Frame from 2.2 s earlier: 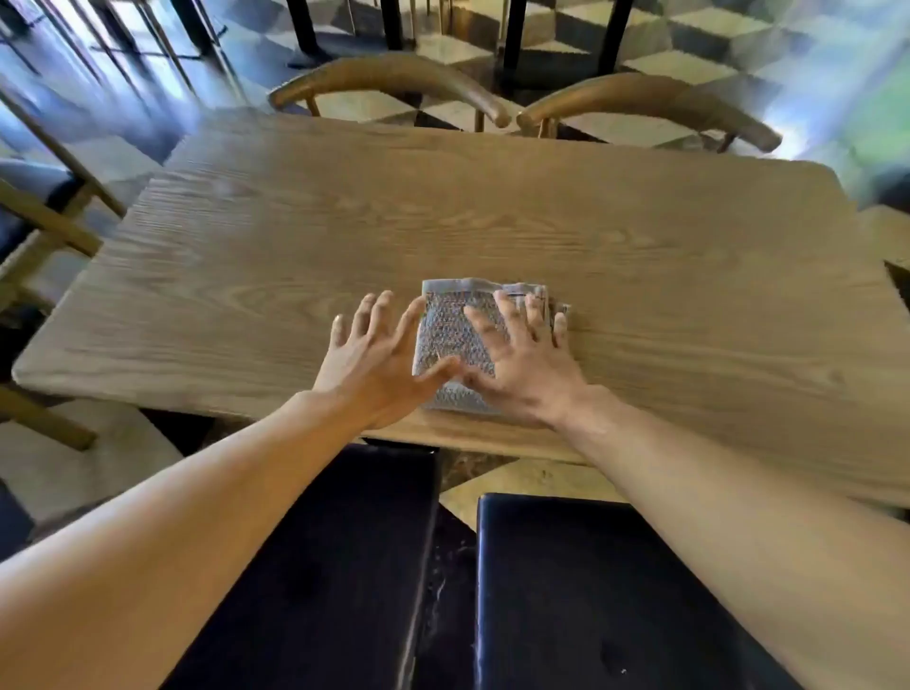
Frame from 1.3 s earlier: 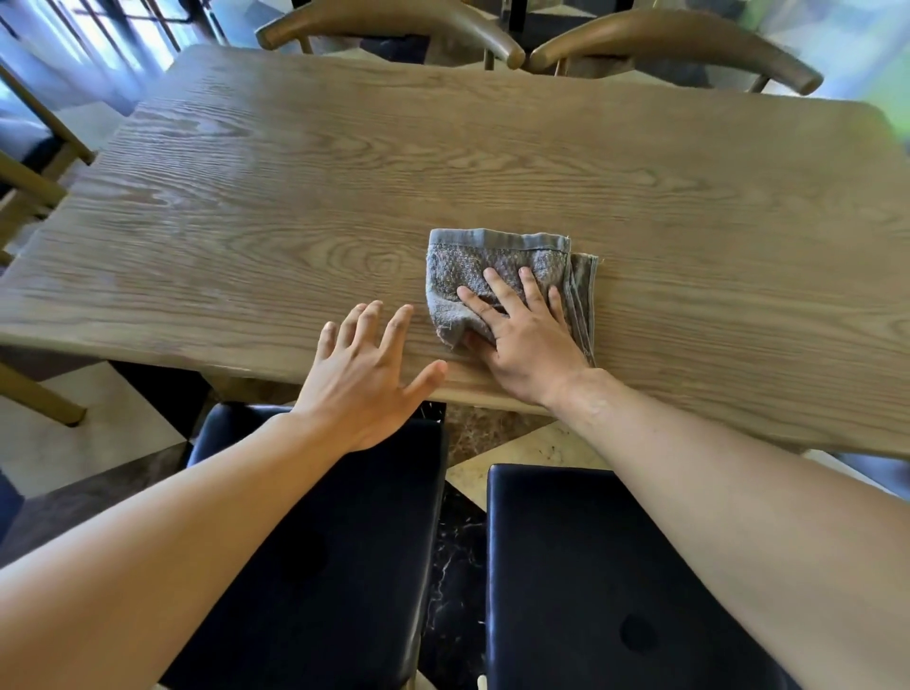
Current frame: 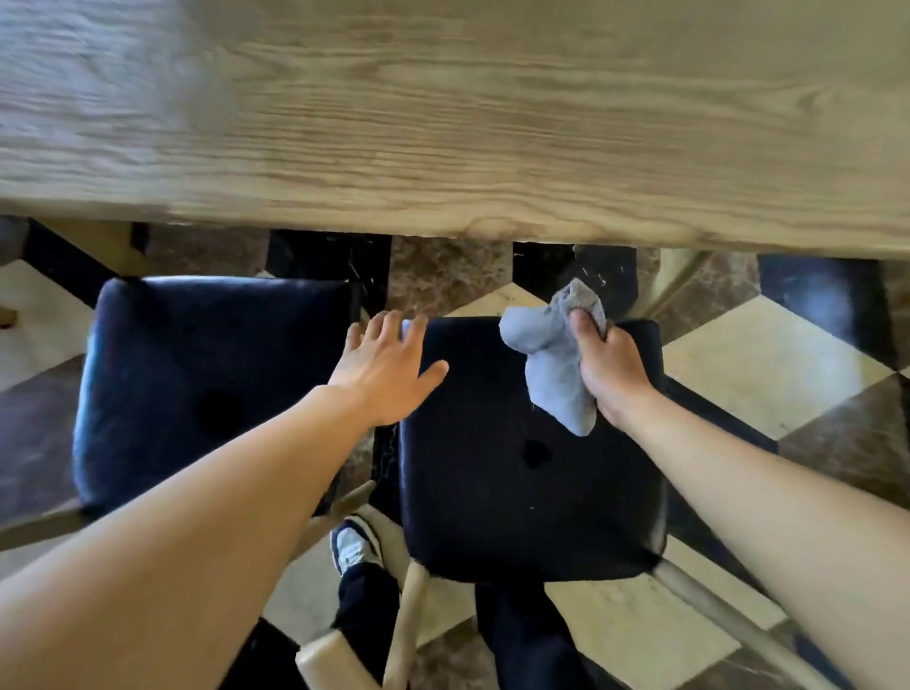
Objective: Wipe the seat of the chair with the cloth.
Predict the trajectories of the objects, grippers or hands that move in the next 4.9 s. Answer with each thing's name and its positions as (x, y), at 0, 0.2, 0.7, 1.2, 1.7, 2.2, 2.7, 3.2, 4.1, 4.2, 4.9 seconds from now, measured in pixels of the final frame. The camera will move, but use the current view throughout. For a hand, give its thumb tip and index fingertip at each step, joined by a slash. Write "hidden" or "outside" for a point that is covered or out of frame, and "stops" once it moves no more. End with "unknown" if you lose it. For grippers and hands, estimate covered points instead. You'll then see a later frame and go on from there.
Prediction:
grey cloth: (559, 353) (587, 301) (610, 338) (602, 343) (448, 337) (453, 337) (609, 331) (624, 345) (426, 397) (428, 433) (424, 412)
left hand: (444, 360)/(419, 314) (464, 356)/(441, 313) (504, 377)/(502, 332) (511, 392)/(511, 340) (405, 363)/(398, 341) (416, 356)/(416, 330) (538, 354)/(538, 324) (474, 374)/(466, 341) (382, 383)/(374, 355) (382, 387)/(375, 357) (384, 455)/(400, 398)
right hand: (572, 309)/(561, 325) (601, 266)/(597, 273) (600, 363)/(602, 337) (572, 329)/(586, 311) (412, 334)/(427, 317) (422, 345)/(416, 325) (618, 334)/(613, 310) (617, 337)/(638, 320) (394, 453)/(403, 444) (399, 485)/(408, 476) (397, 471)/(405, 457)

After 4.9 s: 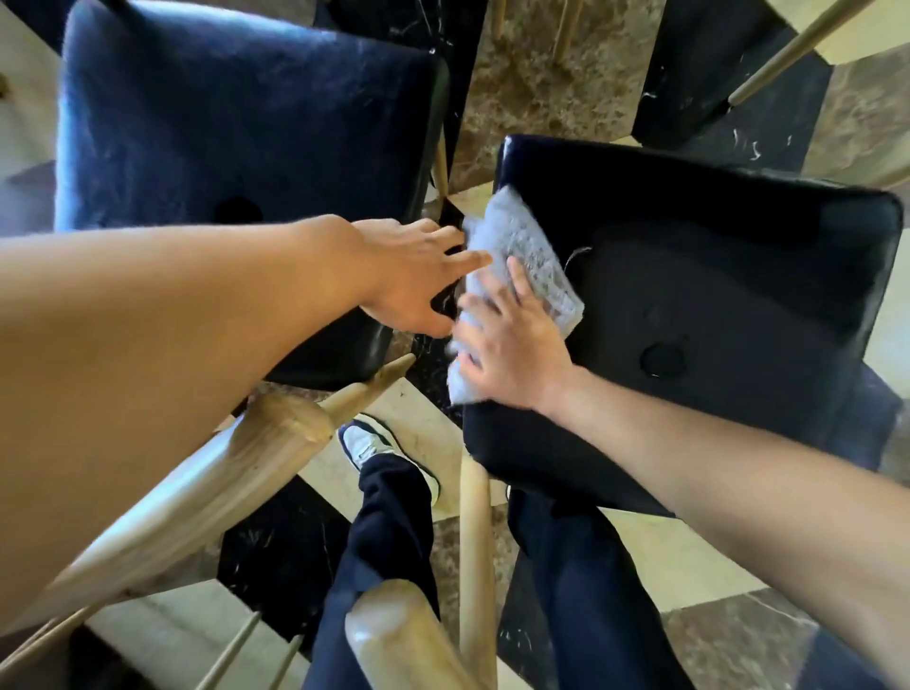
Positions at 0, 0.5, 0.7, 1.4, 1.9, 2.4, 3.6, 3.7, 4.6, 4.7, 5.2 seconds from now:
grey cloth: (512, 277) (514, 307) (562, 214) (619, 352) (670, 300) (832, 284) (818, 421) (826, 441) (661, 445) (710, 437) (794, 407)
left hand: (461, 322)/(492, 246) (475, 336)/(511, 252) (513, 319)/(541, 237) (636, 304)/(659, 232) (680, 313)/(693, 249) (810, 317)/(832, 252) (666, 359)/(709, 312) (642, 363)/(689, 317) (604, 359)/(641, 300) (641, 378)/(678, 318) (704, 408)/(744, 346)
right hand: (465, 349)/(474, 333) (491, 366)/(470, 331) (534, 264)/(524, 215) (609, 411)/(594, 355) (609, 352)/(622, 308) (776, 320)/(815, 267) (835, 438)/(844, 449) (797, 441)/(841, 457) (680, 527)/(651, 449) (729, 523)/(705, 428) (743, 423)/(780, 366)

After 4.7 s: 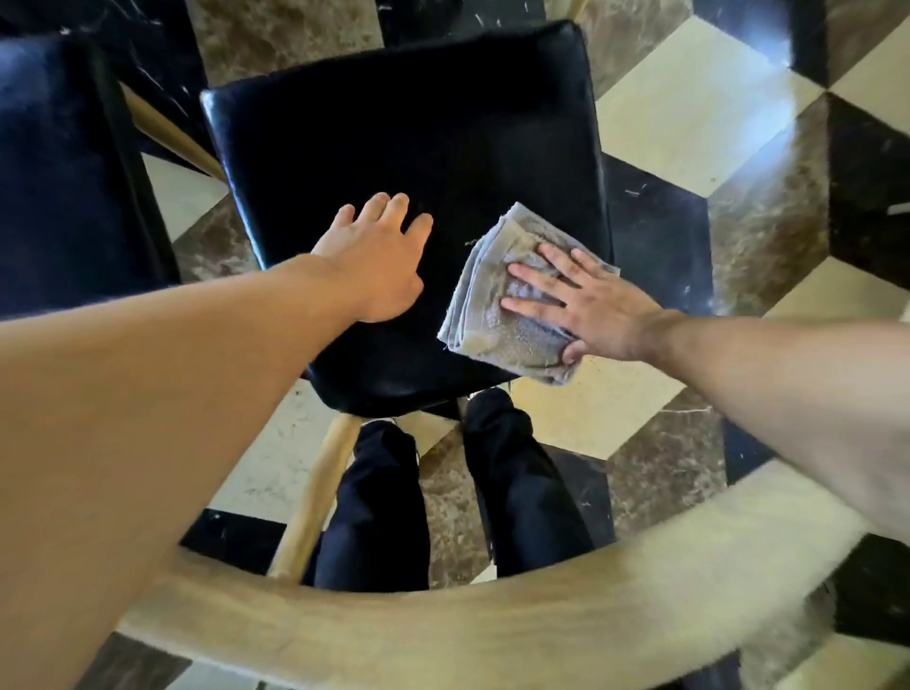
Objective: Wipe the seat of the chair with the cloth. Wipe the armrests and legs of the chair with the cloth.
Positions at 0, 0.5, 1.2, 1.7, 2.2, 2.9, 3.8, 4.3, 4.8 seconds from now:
grey cloth: (519, 294) (561, 238) (417, 385) (394, 186) (340, 343) (384, 80) (586, 297) (755, 178) (755, 401)
left hand: (414, 270)/(423, 204) (482, 271)/(491, 204) (366, 266)/(357, 194) (312, 260)/(296, 193) (292, 248)/(275, 186) (283, 118)/(251, 67) (563, 212)/(539, 145) (750, 246)/(688, 141) (647, 389)/(586, 319)
right hand: (566, 358)/(506, 289) (530, 270)/(538, 209) (440, 431)/(396, 412) (359, 240)/(357, 184) (342, 403)/(327, 377) (344, 70)/(363, 56) (596, 286)/(592, 291) (774, 122)/(749, 176) (728, 443)/(758, 387)

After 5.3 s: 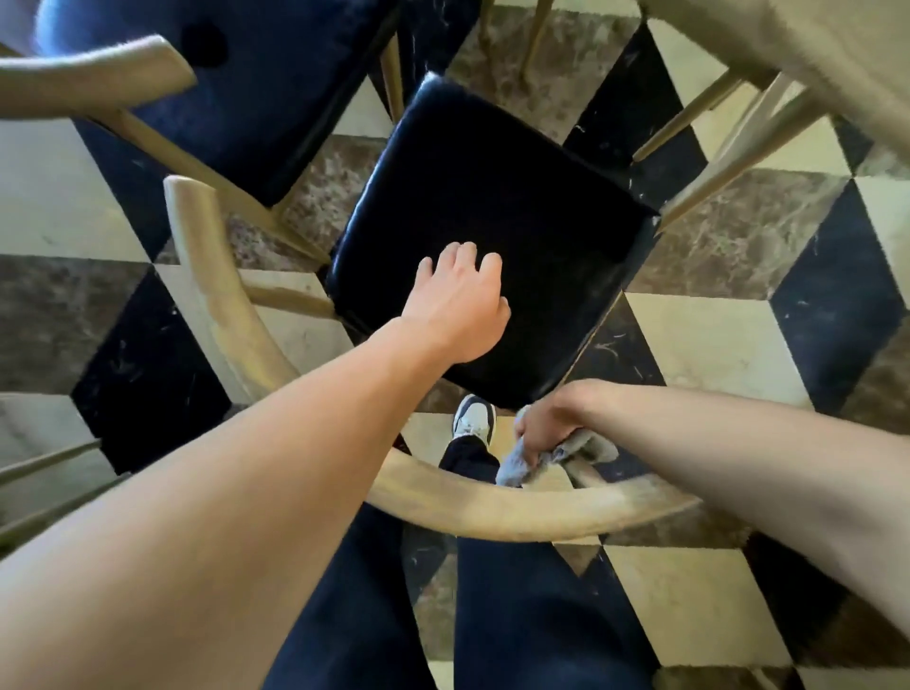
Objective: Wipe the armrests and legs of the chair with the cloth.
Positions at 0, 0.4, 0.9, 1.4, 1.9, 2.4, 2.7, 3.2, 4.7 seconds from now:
grey cloth: (547, 448) (538, 445) (535, 439) (376, 288) (331, 302) (212, 319) (311, 309) (272, 277) (238, 345)
left hand: (500, 294)/(487, 254) (472, 311)/(459, 280) (441, 296)/(431, 266) (267, 163)/(256, 152) (252, 165)/(267, 174) (254, 150)/(263, 162) (249, 155)/(264, 164) (216, 130)/(231, 169) (112, 257)/(151, 276)
right hand: (535, 463)/(539, 460) (529, 464)/(542, 466) (516, 459)/(541, 457) (372, 267)/(370, 285) (304, 272)/(298, 294) (253, 256)/(247, 297) (287, 274)/(284, 298) (269, 241)/(228, 265) (217, 389)/(260, 289)

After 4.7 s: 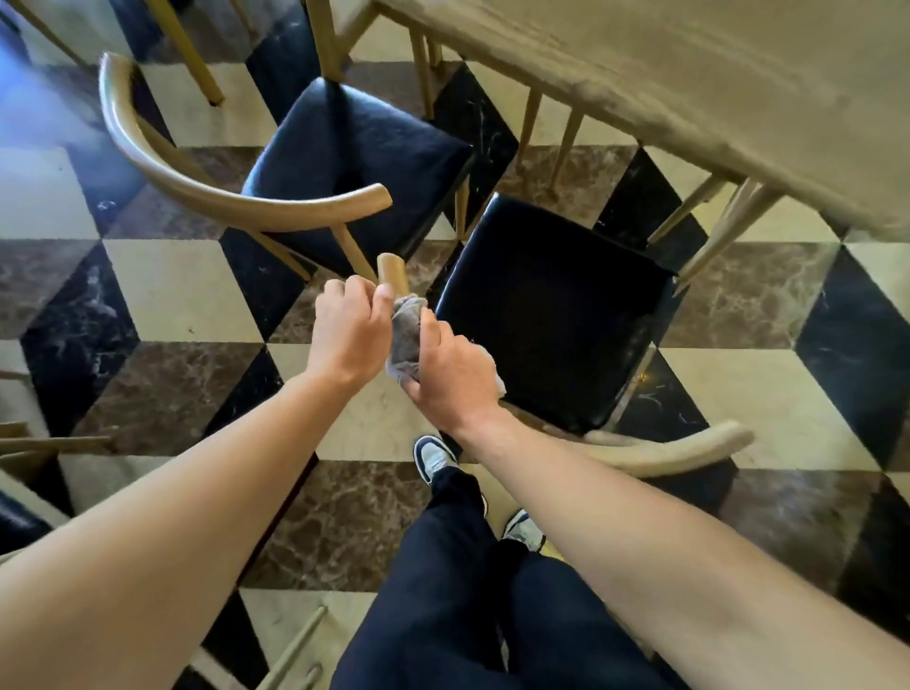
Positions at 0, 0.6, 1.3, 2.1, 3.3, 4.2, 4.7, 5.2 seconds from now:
grey cloth: (419, 344) (675, 445) (680, 447) (676, 437) (351, 200) (329, 175) (304, 199) (224, 182)
left hand: (381, 284)/(381, 300) (565, 352)/(548, 366) (596, 384)/(578, 396) (450, 349)/(439, 336) (244, 180)/(252, 200) (192, 135)/(189, 147) (153, 125)/(156, 142) (148, 135)/(166, 141)
right hand: (404, 374)/(435, 309) (658, 480)/(650, 435) (626, 451)/(650, 431) (646, 428)/(660, 451) (337, 172)/(360, 158) (314, 172)/(341, 188) (304, 173)/(326, 161) (202, 161)/(231, 167)

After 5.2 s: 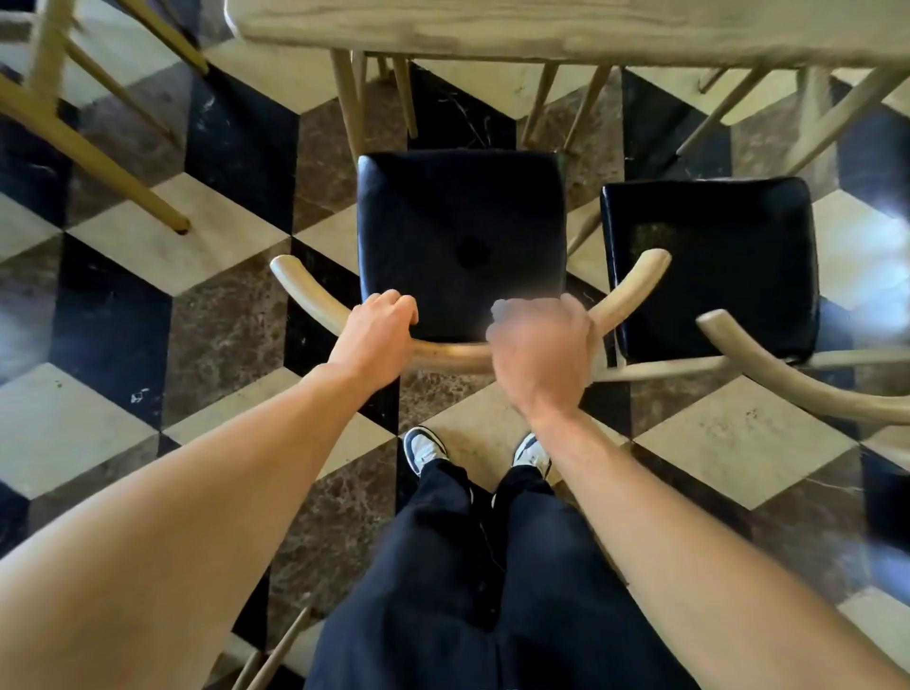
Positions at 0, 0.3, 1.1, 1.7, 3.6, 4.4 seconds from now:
grey cloth: (533, 334) (490, 344) (386, 344) (273, 277) (369, 335) (394, 300)
left hand: (396, 327)/(412, 322) (374, 326)/(390, 307) (263, 299)/(275, 264) (200, 293)/(200, 267) (287, 230)/(284, 227) (350, 235)/(339, 238)
right hand: (508, 326)/(510, 313) (486, 388)/(474, 302) (390, 375)/(376, 287) (291, 330)/(251, 292) (344, 329)/(334, 329) (378, 272)/(372, 293)

